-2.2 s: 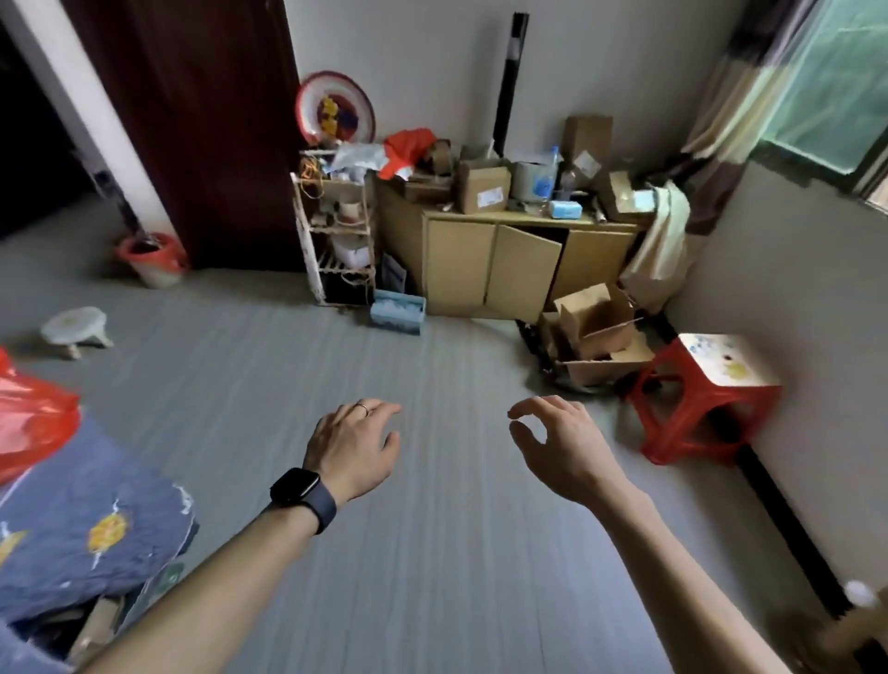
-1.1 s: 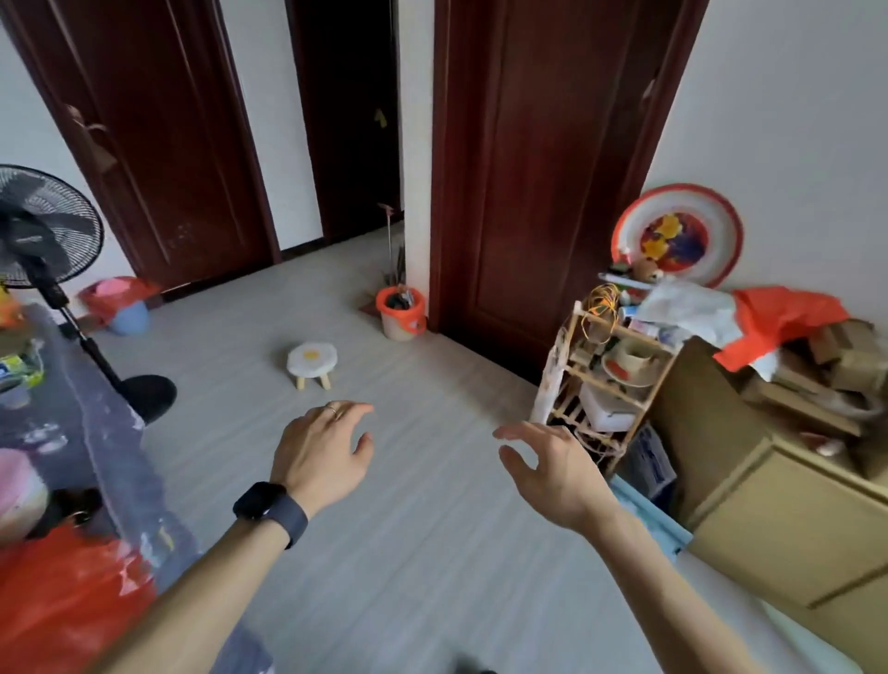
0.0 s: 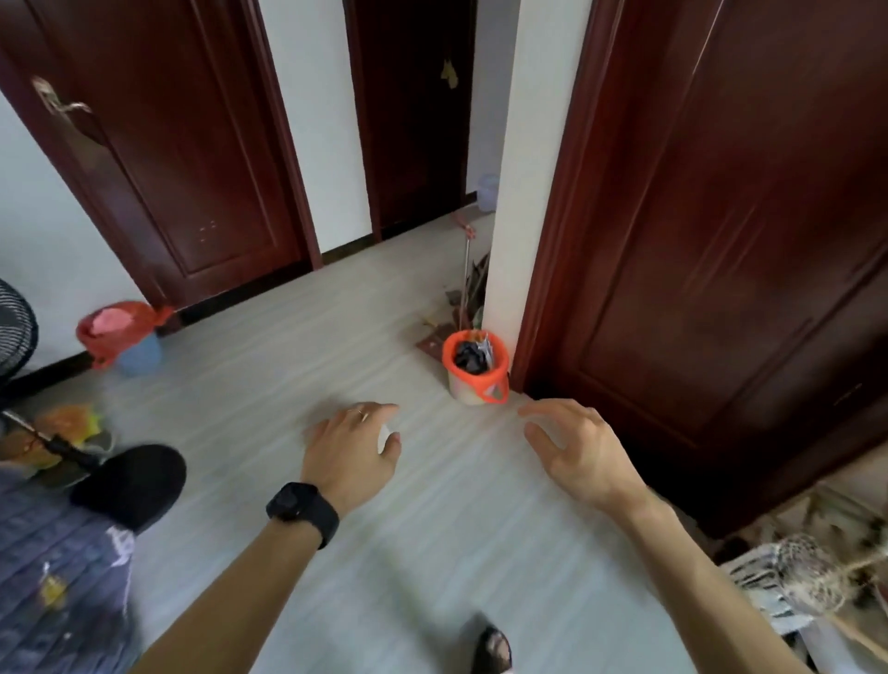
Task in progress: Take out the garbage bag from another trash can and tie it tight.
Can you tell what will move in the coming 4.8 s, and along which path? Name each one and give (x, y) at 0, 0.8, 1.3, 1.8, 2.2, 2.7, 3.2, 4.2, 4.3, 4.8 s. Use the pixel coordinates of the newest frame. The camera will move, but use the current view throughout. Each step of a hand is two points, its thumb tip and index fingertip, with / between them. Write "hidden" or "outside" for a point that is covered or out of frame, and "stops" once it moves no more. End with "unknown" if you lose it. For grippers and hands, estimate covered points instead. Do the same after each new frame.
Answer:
red plastic garbage bag: (475, 360) (475, 360) (475, 360) (475, 360) (475, 360) (473, 370) (475, 360) (463, 349) (464, 349) (460, 342)
left hand: (394, 432)/(396, 405) (418, 265)/(420, 260) (454, 243)/(457, 245) (452, 275)/(452, 280) (455, 306)/(454, 312) (453, 345)/(450, 359) (447, 352)/(445, 355) (452, 320)/(452, 322) (451, 322)/(451, 325) (453, 313)/(456, 311)
right hand: (530, 431)/(521, 418) (488, 266)/(484, 263) (497, 259)/(497, 257) (494, 286)/(500, 286) (486, 333)/(491, 338) (500, 378)/(498, 395) (518, 358)/(511, 359) (481, 345)/(489, 351) (479, 349)/(491, 353) (497, 330)/(493, 335)

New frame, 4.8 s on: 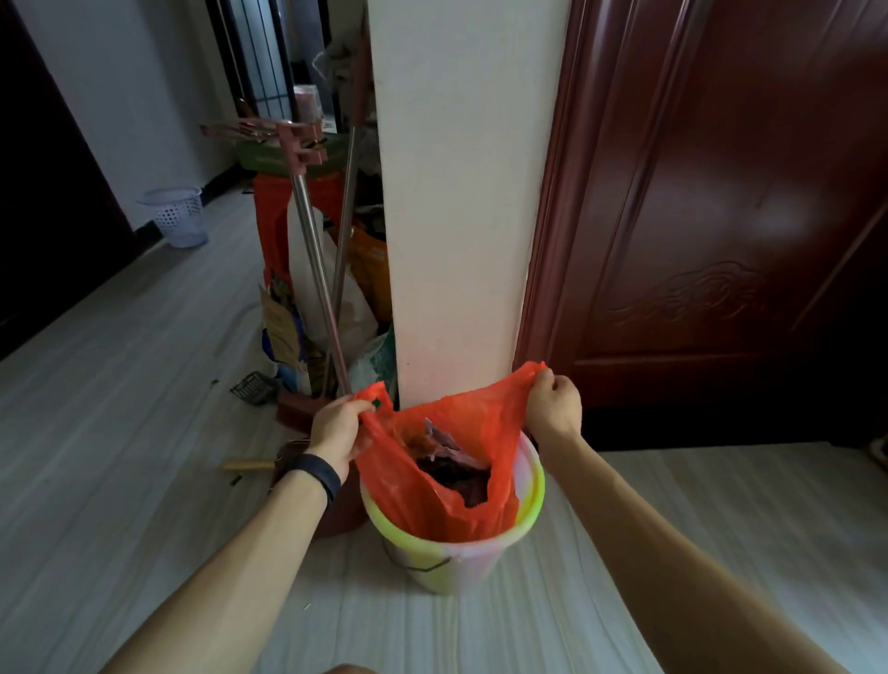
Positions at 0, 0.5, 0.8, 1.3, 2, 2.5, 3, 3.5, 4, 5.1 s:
red plastic garbage bag: (448, 466) (451, 476) (450, 483) (443, 491) (447, 467) (506, 378) (719, 471) (691, 594) (715, 575) (660, 597)
left hand: (370, 406)/(376, 397) (421, 403)/(424, 401) (423, 399)/(419, 409) (430, 397)/(430, 401) (379, 497)/(360, 460) (433, 431)/(430, 403) (622, 417)/(613, 363) (709, 511)/(710, 503) (742, 539)/(757, 515) (630, 482)/(628, 496)
right hand: (549, 367)/(531, 387) (490, 382)/(469, 397) (466, 388)/(460, 411) (423, 428)/(437, 450) (463, 370)/(469, 389) (586, 204)/(572, 220) (747, 301)/(734, 327) (721, 507)/(716, 508) (755, 467)/(746, 472) (687, 548)/(669, 563)

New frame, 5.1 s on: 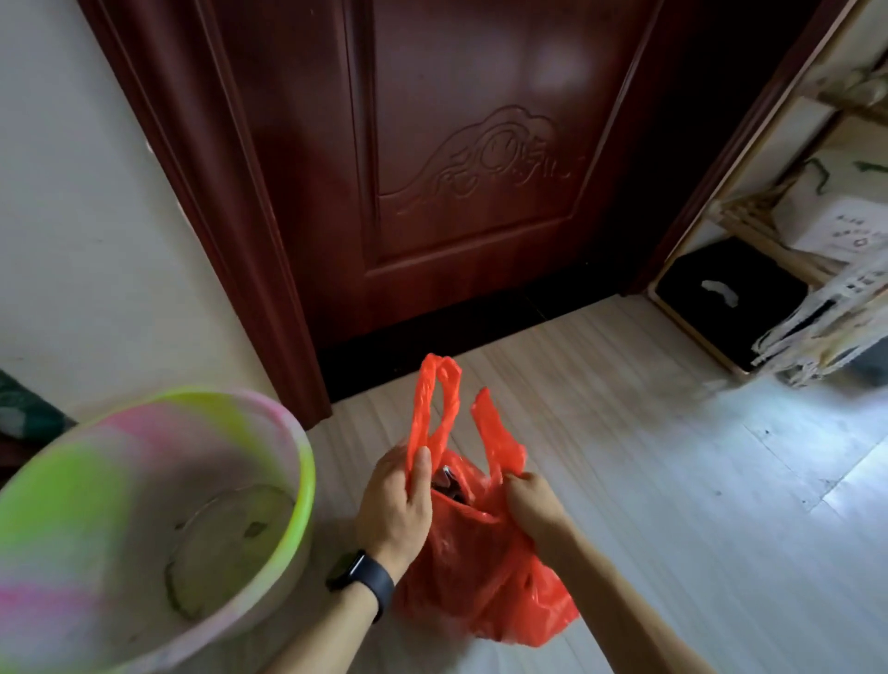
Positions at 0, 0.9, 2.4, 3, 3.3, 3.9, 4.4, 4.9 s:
red plastic garbage bag: (480, 549) (461, 549) (457, 562) (460, 569) (455, 579) (456, 567) (460, 567) (464, 576)
left hand: (419, 440)/(428, 449) (393, 437)/(413, 468) (444, 463)/(441, 480) (479, 494)/(470, 506) (452, 486)/(433, 503) (464, 452)/(481, 481) (465, 456)/(476, 454) (427, 491)/(423, 485)
right hand: (504, 475)/(489, 497) (512, 457)/(503, 474) (481, 479)/(464, 491) (475, 485)/(466, 496) (469, 512)/(477, 520) (464, 501)/(475, 480) (475, 474)/(469, 487) (506, 483)/(502, 502)

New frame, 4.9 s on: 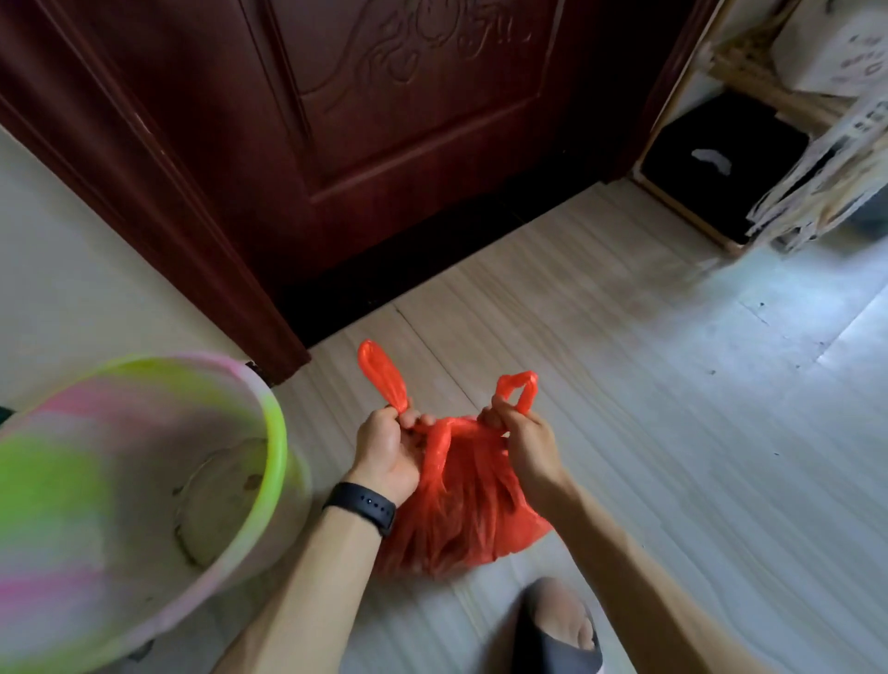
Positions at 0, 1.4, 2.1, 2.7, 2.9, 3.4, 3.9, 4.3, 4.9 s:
red plastic garbage bag: (459, 496) (467, 485) (468, 482) (465, 492) (467, 497) (483, 494) (462, 511) (469, 518) (473, 506)
left hand: (411, 422)/(404, 416) (410, 445)/(420, 446) (428, 425)/(436, 442) (428, 423)/(445, 424) (440, 429)/(443, 442) (459, 451)/(459, 455) (478, 451)/(484, 450) (474, 455)/(465, 468) (476, 426)/(484, 432)
right hand: (492, 400)/(489, 420) (502, 464)/(508, 454) (470, 428)/(484, 454) (477, 430)/(470, 451) (473, 432)/(469, 448) (482, 412)/(472, 448) (475, 433)/(461, 446) (478, 478)/(483, 464) (493, 437)/(493, 444)

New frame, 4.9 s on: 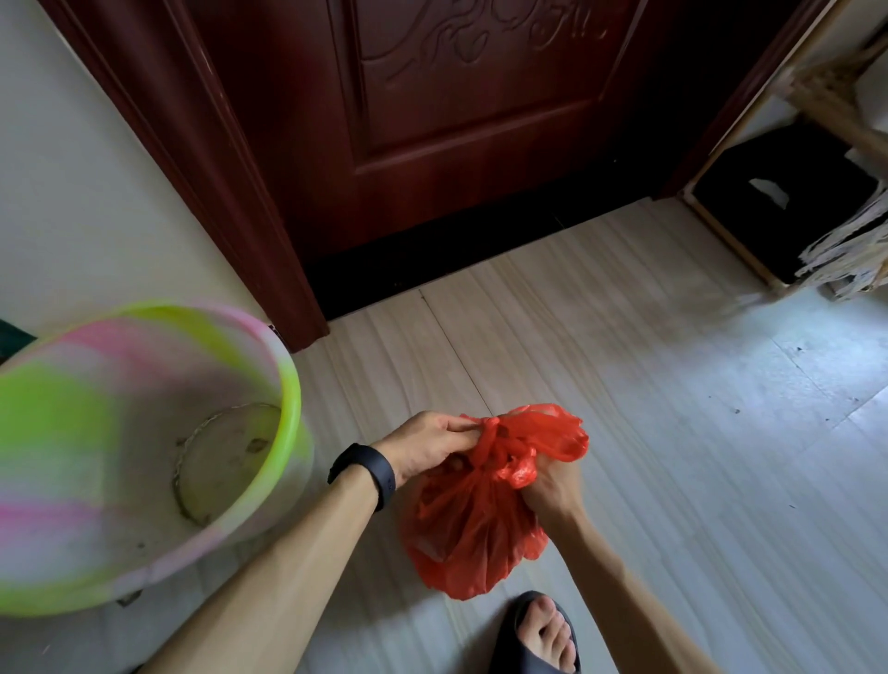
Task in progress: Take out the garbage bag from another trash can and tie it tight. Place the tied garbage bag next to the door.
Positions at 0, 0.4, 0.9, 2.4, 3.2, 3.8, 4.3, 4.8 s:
red plastic garbage bag: (476, 507) (477, 506) (479, 492) (457, 452) hidden hidden hidden hidden
left hand: (492, 427)/(498, 435) (484, 428)/(477, 435) (434, 441)/(427, 446) (440, 472)/(441, 437) unknown
right hand: (506, 441)/(505, 448) (494, 430)/(495, 437) (528, 443)/(525, 439) (492, 370)/(481, 369) unknown

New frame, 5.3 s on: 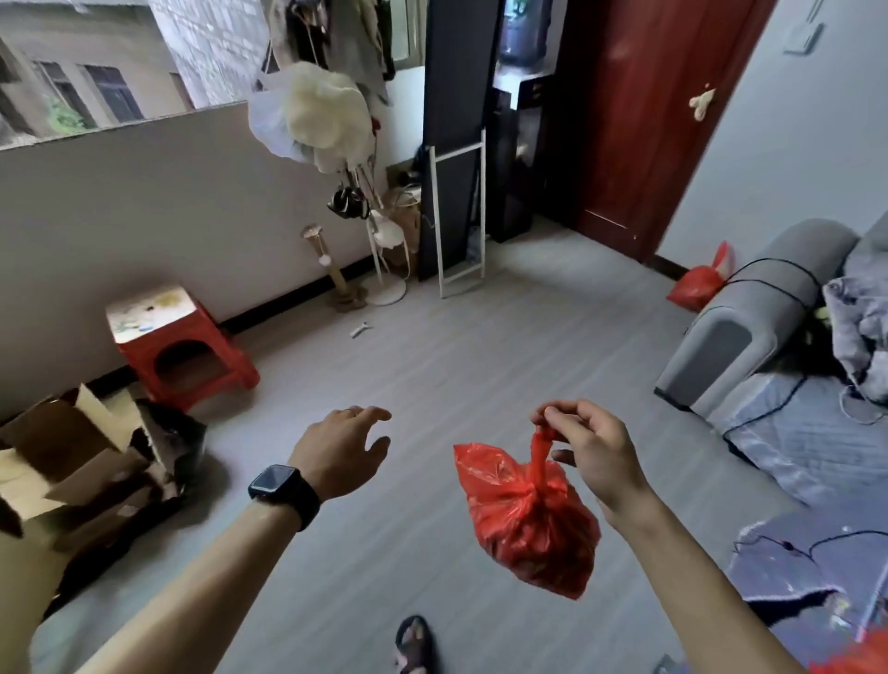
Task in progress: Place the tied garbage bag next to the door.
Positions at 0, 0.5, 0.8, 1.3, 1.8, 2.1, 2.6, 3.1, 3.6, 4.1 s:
red plastic garbage bag: (533, 518) (553, 314) (575, 268) (621, 212) (648, 177) (674, 178) (697, 183) (677, 217) (670, 245) (666, 251)
left hand: (386, 437)/(389, 413) (495, 253)/(497, 247) (537, 210)/(538, 207) (581, 166)/(582, 167) (628, 138)/(630, 141) (655, 132)/(655, 136) (676, 128)/(681, 126) (687, 144)/(704, 131) (675, 173)/(693, 159) (674, 174)/(693, 161)
right hand: (550, 412)/(537, 414) (602, 235)/(595, 234) (614, 190)/(609, 190) (649, 149)/(643, 147) (694, 117)/(688, 118) (713, 123)/(707, 125) (713, 145)/(712, 144) (694, 187)/(693, 188) (683, 219)/(680, 220) (695, 216)/(691, 212)

